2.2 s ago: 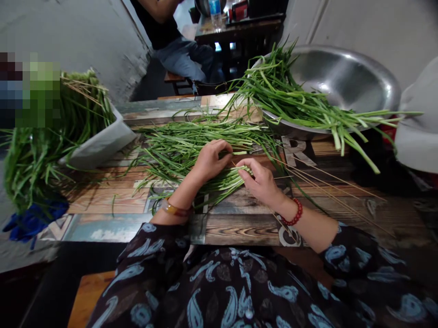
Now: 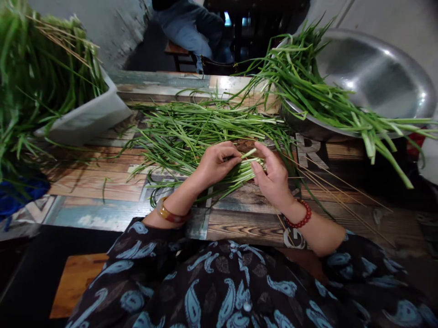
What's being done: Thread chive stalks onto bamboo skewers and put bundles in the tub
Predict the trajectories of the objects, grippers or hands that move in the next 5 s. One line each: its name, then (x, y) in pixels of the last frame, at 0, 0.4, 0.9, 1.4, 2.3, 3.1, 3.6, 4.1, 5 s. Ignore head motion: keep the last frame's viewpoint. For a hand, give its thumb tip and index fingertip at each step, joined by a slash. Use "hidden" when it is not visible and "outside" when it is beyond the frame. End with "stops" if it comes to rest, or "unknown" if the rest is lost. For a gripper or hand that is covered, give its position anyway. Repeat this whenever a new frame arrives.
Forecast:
bamboo skewer with threaded chives: (242, 173) (241, 174) (241, 176) (240, 174) (244, 171) (236, 180) (240, 175) (244, 174) (243, 178)
chive stalk: hidden hidden hidden hidden hidden hidden (231, 149) (238, 155) (240, 158)
left hand: (242, 160)/(243, 164) (247, 162)/(248, 161) (248, 162)/(245, 168) (249, 159)/(246, 163) (239, 163)/(239, 165) (237, 157)/(241, 154) (232, 148)/(234, 148) (240, 157)/(245, 158) (244, 157)/(244, 163)
right hand: (253, 163)/(253, 145) (249, 165)/(249, 152) (252, 159)/(250, 159) (251, 161)/(252, 165) (259, 155)/(258, 157) (249, 167)/(249, 168) (252, 164)/(252, 162) (255, 161)/(253, 159) (252, 165)/(248, 161)

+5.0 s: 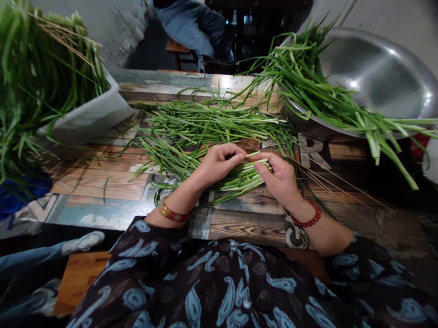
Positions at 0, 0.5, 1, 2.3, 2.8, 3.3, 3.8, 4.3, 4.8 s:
bamboo skewer with threaded chives: (245, 178) (245, 178) (244, 177) (234, 160) (234, 163) (238, 164) (241, 166) (240, 170) (238, 186)
left hand: (247, 156)/(246, 163) (248, 158)/(249, 162) (248, 159)/(248, 163) (238, 147)/(230, 154) (244, 156)/(241, 165) (242, 153)/(241, 160) (246, 154)/(235, 167) (249, 160)/(233, 174) (240, 160)/(240, 166)
right hand: (255, 164)/(251, 160) (255, 164)/(252, 161) (254, 165)/(256, 152) (262, 168)/(256, 168) (260, 167)/(255, 173) (259, 165)/(255, 172) (259, 166)/(255, 174) (254, 173)/(252, 165) (251, 172)/(248, 169)

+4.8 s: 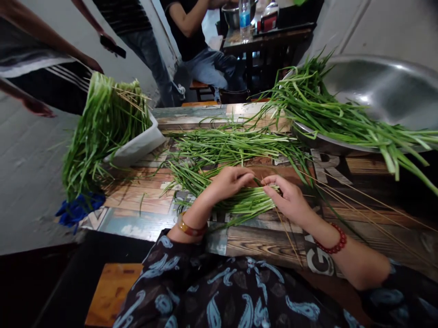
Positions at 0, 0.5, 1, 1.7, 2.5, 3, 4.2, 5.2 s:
bamboo skewer with threaded chives: (253, 200) (248, 202) (243, 203) (239, 198) (250, 194) (251, 197) stops
chive stalk: hidden hidden (225, 149) (203, 128) (240, 161) (249, 171) (250, 172) (252, 174)
left hand: (254, 176)/(255, 182) (239, 165)/(242, 165) (238, 150)/(238, 154) (214, 130)/(213, 130) (243, 162)/(248, 163) (254, 173)/(254, 173) (254, 175)/(254, 175) (252, 175)/(252, 179)
right hand: (266, 188)/(263, 185) (263, 189)/(259, 185) (262, 187)/(256, 183) (259, 183)/(253, 175) (261, 179)/(254, 173) (259, 180)/(254, 173) (260, 179)/(254, 176) (259, 180)/(259, 170)

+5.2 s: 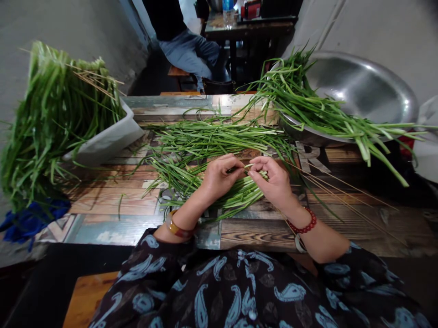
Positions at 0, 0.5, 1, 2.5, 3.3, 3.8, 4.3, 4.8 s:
left hand: (243, 169)/(244, 172) (235, 161)/(237, 165) (226, 157)/(226, 159) (245, 167)/(246, 169) (243, 166)/(245, 170) (243, 167)/(245, 173) (238, 162)/(243, 163) (243, 148)/(247, 147)

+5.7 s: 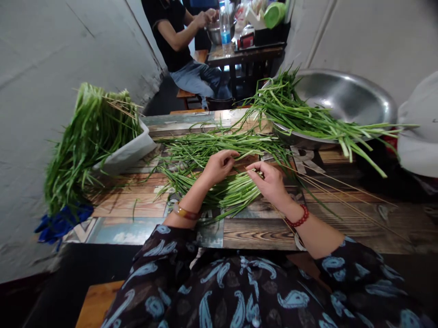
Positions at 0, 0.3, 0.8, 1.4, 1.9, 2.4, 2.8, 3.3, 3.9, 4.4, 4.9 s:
chive stalk: (234, 159) (236, 162) (239, 166) (240, 166) (241, 166) (243, 169) hidden hidden hidden hidden hidden
chive stalk: hidden hidden hidden hidden hidden hidden hidden hidden (248, 149) (240, 163) (241, 167)
left hand: (233, 160)/(239, 158) (236, 164)/(239, 166) (239, 166)/(242, 168) (240, 167)/(242, 170) (240, 168)/(244, 168) (243, 171)/(246, 173) (243, 173)/(246, 174) (237, 157)/(239, 158) (247, 150)/(248, 152) (243, 165)/(243, 166) (243, 168)/(247, 167)
right hand: (249, 171)/(247, 171) (251, 169)/(248, 168) (250, 169)/(245, 168) (250, 170)/(246, 170) (249, 170)/(249, 165) (249, 170)/(249, 166) (256, 164)/(249, 165) (250, 168)/(249, 172) stops

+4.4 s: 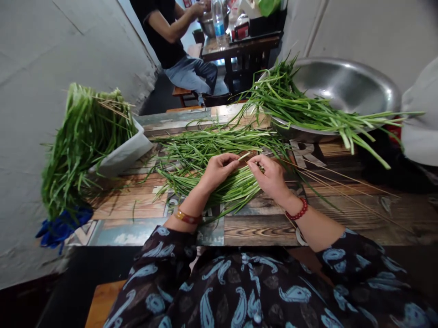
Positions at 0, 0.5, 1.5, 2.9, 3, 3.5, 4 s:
bamboo skewer with threaded chives: (240, 184) (242, 185) (241, 185) (243, 182) (241, 179) (233, 173) (230, 174)
left hand: (241, 162)/(242, 163) (241, 165)/(245, 164) (240, 166)/(244, 166) (244, 170)/(246, 171) (239, 166)/(239, 169) (233, 162)/(234, 166) (232, 164)/(230, 171)
right hand: (250, 163)/(248, 167) (249, 165)/(246, 164) (248, 166)/(245, 166) (254, 161)/(247, 161) (256, 160)/(247, 160) (247, 171)/(251, 179) (247, 174)/(250, 182)

